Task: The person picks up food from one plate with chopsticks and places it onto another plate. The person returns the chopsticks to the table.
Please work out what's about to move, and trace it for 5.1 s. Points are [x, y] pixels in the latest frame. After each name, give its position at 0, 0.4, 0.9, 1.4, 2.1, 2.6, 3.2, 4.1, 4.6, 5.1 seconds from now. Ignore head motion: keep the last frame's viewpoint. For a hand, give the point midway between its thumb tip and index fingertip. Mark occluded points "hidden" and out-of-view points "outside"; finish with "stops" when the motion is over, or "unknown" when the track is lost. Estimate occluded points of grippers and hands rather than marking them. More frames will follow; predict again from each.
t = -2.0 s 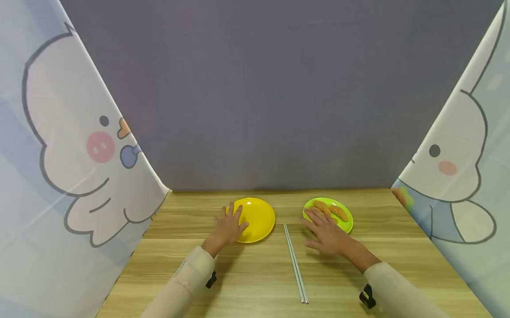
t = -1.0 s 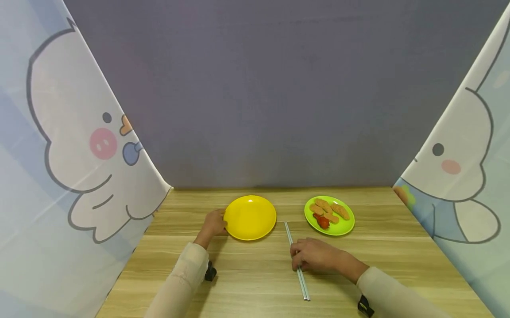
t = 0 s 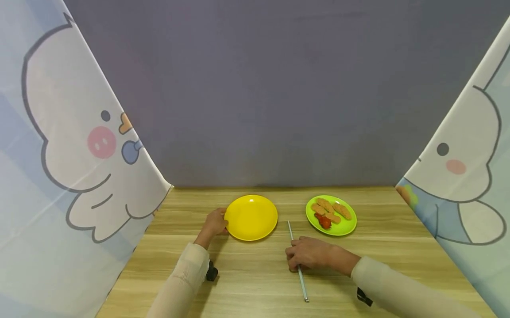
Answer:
pair of pale blue chopsticks: [297, 260] [295, 257] [297, 244] [305, 210] [305, 212] [302, 212] [305, 209] [337, 192] stops
right hand: [300, 277] [293, 271] [298, 245] [304, 218] [302, 215] [300, 216] [301, 212] [334, 186] [340, 187] [339, 188]

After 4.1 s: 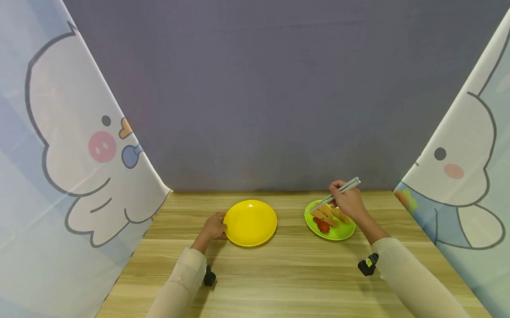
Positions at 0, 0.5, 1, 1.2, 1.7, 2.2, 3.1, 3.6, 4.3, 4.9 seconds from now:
pair of pale blue chopsticks: [335, 195] [338, 198] [337, 198] [336, 200] [337, 200] [338, 196] [313, 192] [298, 198] [286, 207] [282, 210]
small golden chicken nugget: [318, 214] [318, 214] [318, 214] [318, 214] [318, 213] [315, 211] [285, 208] [271, 212] [266, 222] [264, 225]
right hand: [333, 190] [338, 191] [338, 192] [337, 194] [337, 195] [337, 191] [308, 186] [294, 193] [281, 202] [276, 206]

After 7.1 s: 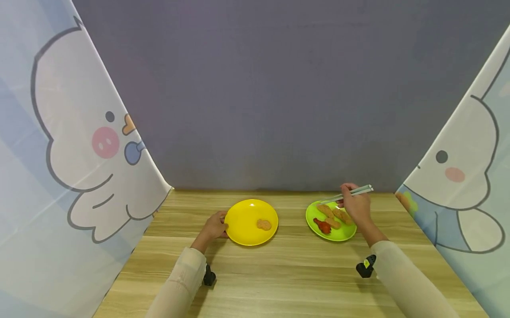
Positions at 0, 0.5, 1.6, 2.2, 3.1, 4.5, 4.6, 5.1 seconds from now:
pair of pale blue chopsticks: [345, 195] [348, 198] [347, 200] [347, 197] [338, 194] [299, 198] [297, 199] [290, 203]
long golden fried chicken piece: [325, 210] [325, 210] [325, 210] [324, 207] [310, 201] [272, 207] [270, 207] [267, 212]
right hand: [344, 188] [350, 191] [348, 194] [349, 190] [340, 186] [297, 190] [295, 191] [287, 196]

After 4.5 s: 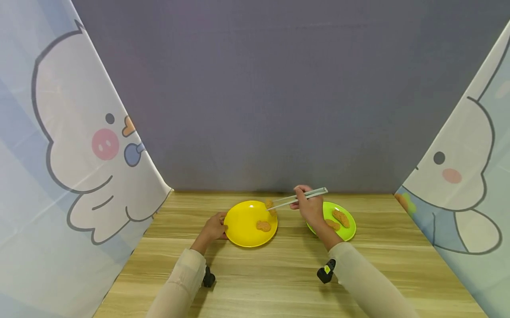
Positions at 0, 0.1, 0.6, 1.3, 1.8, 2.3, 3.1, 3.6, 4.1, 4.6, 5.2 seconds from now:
pair of pale blue chopsticks: [298, 199] [296, 200] [289, 204] [281, 207] [284, 206] [304, 201] [342, 200] [355, 206] [362, 210] stops
long golden fried chicken piece: [271, 208] [269, 209] [266, 213] [260, 213] stops
right hand: [296, 191] [294, 192] [286, 197] [278, 201] [282, 199] [303, 194] [341, 193] [356, 199] [365, 201] stops

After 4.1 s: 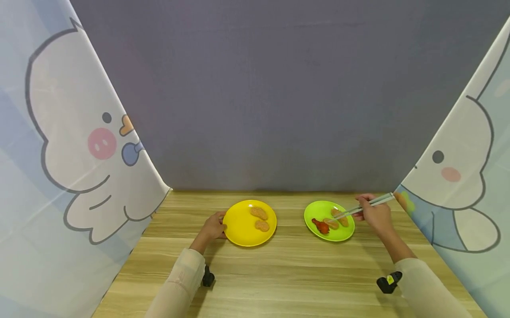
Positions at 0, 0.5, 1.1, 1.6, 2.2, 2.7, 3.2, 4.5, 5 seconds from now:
pair of pale blue chopsticks: [361, 208] [362, 208] [359, 208] [357, 208] [356, 203] [342, 200] [323, 200] [282, 210] [277, 218]
small golden chicken nugget: [331, 223] [331, 223] [329, 221] [328, 220] [323, 211] [308, 208] [290, 208] [254, 221] [252, 231]
right hand: [364, 200] [364, 199] [361, 200] [359, 200] [357, 195] [342, 193] [322, 193] [281, 203] [274, 212]

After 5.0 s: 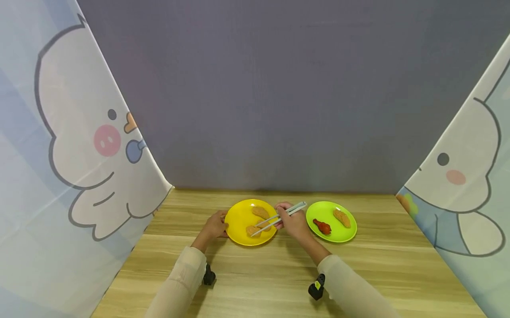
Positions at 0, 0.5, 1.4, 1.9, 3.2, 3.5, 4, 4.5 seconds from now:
pair of pale blue chopsticks: [279, 218] [278, 219] [293, 212] [318, 205] [370, 209] stops
right hand: [276, 211] [275, 213] [294, 204] [320, 197] [371, 201] [376, 203] [378, 203] [374, 206]

